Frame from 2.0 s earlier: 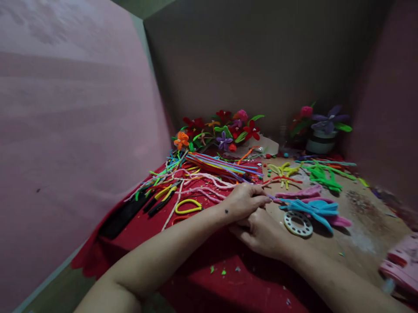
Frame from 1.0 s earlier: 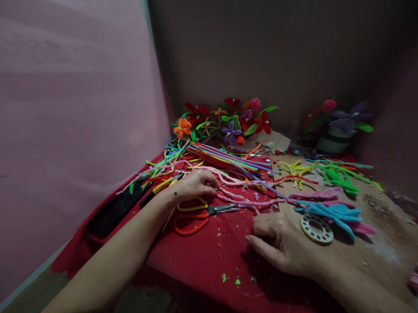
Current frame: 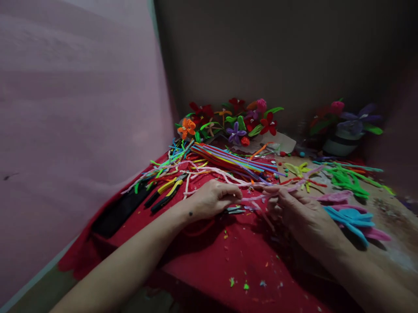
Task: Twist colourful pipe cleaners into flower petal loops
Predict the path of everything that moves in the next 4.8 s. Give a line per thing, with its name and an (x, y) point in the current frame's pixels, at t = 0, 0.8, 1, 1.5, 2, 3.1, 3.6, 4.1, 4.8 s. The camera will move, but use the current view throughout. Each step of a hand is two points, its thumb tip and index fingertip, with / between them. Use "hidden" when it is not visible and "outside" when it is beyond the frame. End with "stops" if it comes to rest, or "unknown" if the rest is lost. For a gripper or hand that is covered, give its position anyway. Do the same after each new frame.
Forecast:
pink pipe cleaner: (258, 197) (272, 192) (270, 194) (268, 186) (267, 188) (265, 202) (261, 200) (244, 175) (250, 176)
left hand: (238, 201)/(240, 204) (240, 202)/(239, 204) (238, 203)/(237, 204) (226, 192)/(222, 192) (221, 191)/(217, 190) (280, 213)/(272, 221) (250, 216)/(243, 224) (198, 167)/(199, 169) (183, 147)/(184, 149)
right hand: (277, 191)/(266, 189) (290, 184)/(284, 188) (288, 185)/(283, 189) (291, 184)/(285, 186) (290, 183)/(284, 185) (286, 185)/(283, 186) (290, 183)/(291, 185) (285, 190)/(286, 196) (273, 195)/(270, 201)

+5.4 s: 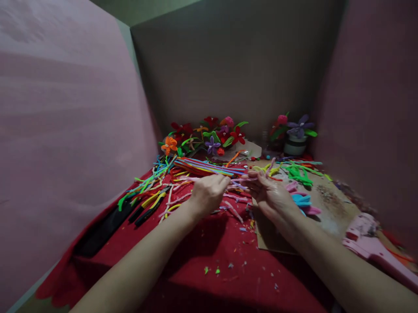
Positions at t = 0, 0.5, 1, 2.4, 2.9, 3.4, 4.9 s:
pink pipe cleaner: (239, 181) (239, 176) (235, 185) (236, 179) (239, 184) (247, 183) (251, 177)
scissors with red and yellow handles: (175, 209) (175, 209) (175, 209) (175, 209) (175, 209) (193, 217) (206, 194)
left hand: (227, 186)/(228, 185) (212, 178)/(210, 181) (224, 189)/(221, 191) (235, 187)/(235, 189) (233, 186)/(231, 191) (191, 219)/(191, 221) (198, 196)/(200, 195)
right hand: (255, 172)/(252, 175) (264, 167)/(261, 166) (248, 178)/(244, 175) (233, 194)/(235, 205) (236, 196)/(238, 204) (236, 195)/(232, 198) (239, 193)/(237, 195)

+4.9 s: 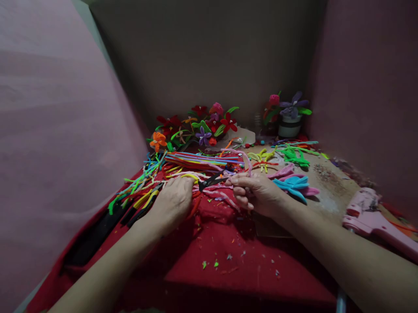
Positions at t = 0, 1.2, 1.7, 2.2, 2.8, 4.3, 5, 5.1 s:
pink pipe cleaner: (243, 163) (242, 171) (241, 162) (245, 160) (244, 162) (245, 181) stops
scissors with red and yellow handles: (198, 188) (196, 196) (200, 201) (218, 194) (219, 192) (216, 196) stops
left hand: (189, 191)/(193, 189) (187, 199)/(186, 203) (190, 211)/(191, 213) (209, 206)/(207, 206) (210, 203)/(208, 203) (203, 207)/(204, 211) (205, 210)/(208, 212) (205, 209)/(208, 212)
right hand: (231, 183)/(230, 185) (238, 192)/(243, 192) (233, 179)/(231, 183) (236, 178)/(238, 176) (237, 173)/(238, 170) (242, 169)/(240, 173) (240, 172)/(240, 174) (240, 172)/(240, 174)

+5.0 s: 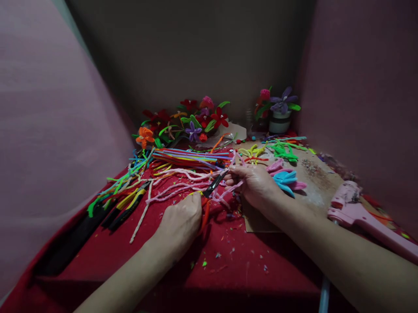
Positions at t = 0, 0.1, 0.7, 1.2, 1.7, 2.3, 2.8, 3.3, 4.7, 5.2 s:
pink pipe cleaner: (234, 180) (235, 180) (234, 182) (235, 182) (235, 183) (234, 184) (232, 190) (232, 192) (216, 197) (215, 197)
scissors with red and yellow handles: (206, 194) (207, 194) (207, 194) (207, 195) (202, 195) (202, 198) (201, 200) (200, 202) (186, 164) (189, 165)
left hand: (193, 208)/(196, 210) (194, 208)/(197, 210) (194, 207)/(197, 210) (193, 207)/(197, 209) (189, 208)/(193, 210) (189, 211)/(192, 214) (186, 211)/(190, 214) (187, 213)/(189, 215) (215, 177)/(205, 170) (214, 177)/(207, 175)
right hand: (230, 169)/(229, 171) (229, 169)/(229, 171) (227, 171)/(226, 174) (228, 172)/(225, 174) (228, 172)/(226, 176) (226, 172)/(224, 178) (227, 176)/(223, 179) (230, 179)/(227, 178) (213, 189)/(220, 196) (214, 193)/(218, 197)

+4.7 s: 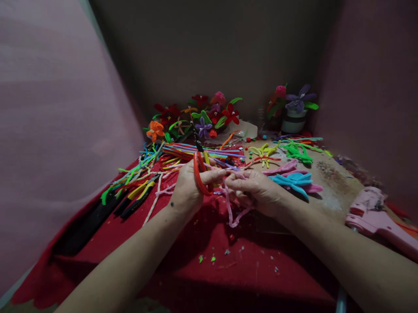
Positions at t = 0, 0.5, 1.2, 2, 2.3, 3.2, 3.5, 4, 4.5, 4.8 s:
pink pipe cleaner: (229, 193) (227, 193) (231, 191) (229, 186) (240, 162) (242, 157) (243, 157) (240, 163) (233, 179) (228, 189)
scissors with red and yellow handles: (199, 158) (202, 159) (203, 162) (198, 161) (218, 172) (220, 177) (220, 178) (214, 169) (201, 163) (195, 160)
left hand: (228, 173)/(218, 166) (227, 173)/(220, 171) (224, 173)/(217, 176) (214, 168)/(211, 172) (207, 184)/(208, 181) (208, 185)/(207, 186) (210, 186)/(208, 185) (207, 184)/(208, 183) (221, 173)/(214, 176) (217, 172)/(214, 169)
right hand: (226, 185)/(232, 192) (226, 189)/(229, 194) (224, 192)/(230, 198) (224, 189)/(233, 193) (239, 167)/(241, 170) (241, 169)/(248, 173) (241, 169)/(246, 172) (240, 170)/(241, 169) (237, 175)/(234, 179) (228, 189)/(228, 195)

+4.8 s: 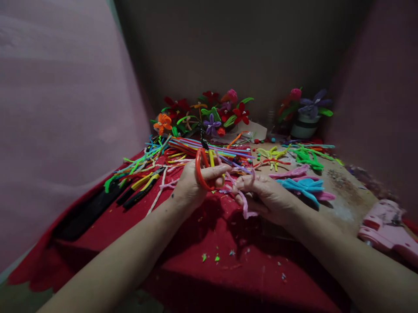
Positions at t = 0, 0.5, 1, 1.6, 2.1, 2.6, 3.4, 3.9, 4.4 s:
pink pipe cleaner: (238, 187) (233, 189) (247, 180) (257, 178) (254, 179) (244, 184) (233, 185) (236, 178) (254, 159)
scissors with red and yellow handles: (206, 155) (209, 158) (218, 162) (225, 175) (224, 175) (215, 162) (209, 159) (209, 160) (230, 176)
left hand: (228, 168)/(224, 166) (233, 174)/(227, 175) (219, 175)/(217, 173) (215, 184)/(214, 183) (213, 181)/(213, 181) (230, 178)/(225, 175) (230, 176)/(226, 173) (227, 171)/(223, 177) (222, 188)/(220, 185)
right hand: (239, 187)/(238, 194) (230, 189)/(235, 195) (241, 174)/(240, 176) (251, 169)/(256, 171) (249, 170)/(254, 170) (241, 175)/(238, 173) (231, 193)/(237, 198) (239, 182)/(239, 182) (255, 169)/(257, 170)

